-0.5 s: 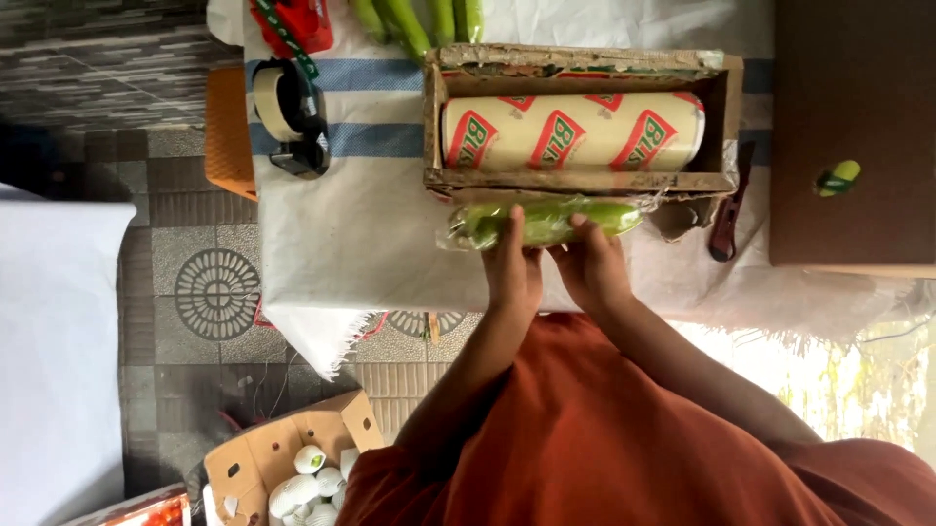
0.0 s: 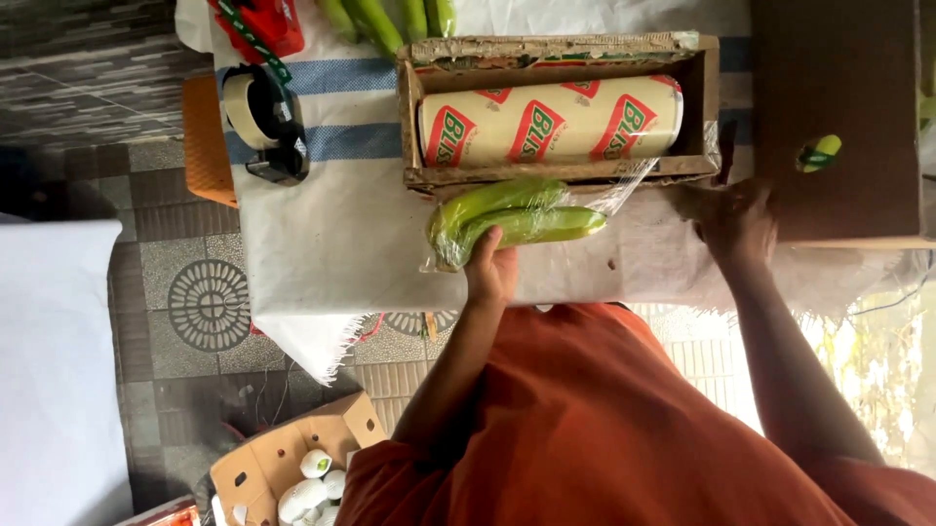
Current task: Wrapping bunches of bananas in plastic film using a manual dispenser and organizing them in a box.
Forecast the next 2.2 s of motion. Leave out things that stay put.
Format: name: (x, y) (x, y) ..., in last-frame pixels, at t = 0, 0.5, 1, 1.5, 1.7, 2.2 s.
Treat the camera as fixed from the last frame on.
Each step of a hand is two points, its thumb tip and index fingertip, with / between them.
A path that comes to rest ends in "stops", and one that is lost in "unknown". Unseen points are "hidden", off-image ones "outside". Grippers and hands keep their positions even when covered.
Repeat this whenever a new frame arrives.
bunch of green bananas in plastic film: (512, 221) (514, 228) (520, 229) (513, 229) (512, 230) (487, 245)
red utility knife: (724, 172) (734, 210) (525, 179) (515, 171) (646, 165) (795, 172)
left hand: (497, 228)/(498, 221) (498, 232)/(492, 235) (501, 231)/(492, 234) (496, 232)/(490, 239) (491, 232)/(485, 235) (463, 247)/(467, 236)
right hand: (698, 191)/(738, 196) (731, 193)/(726, 190) (580, 184)/(570, 173) (571, 166)/(546, 146) (687, 169)/(662, 150) (822, 226)/(817, 224)

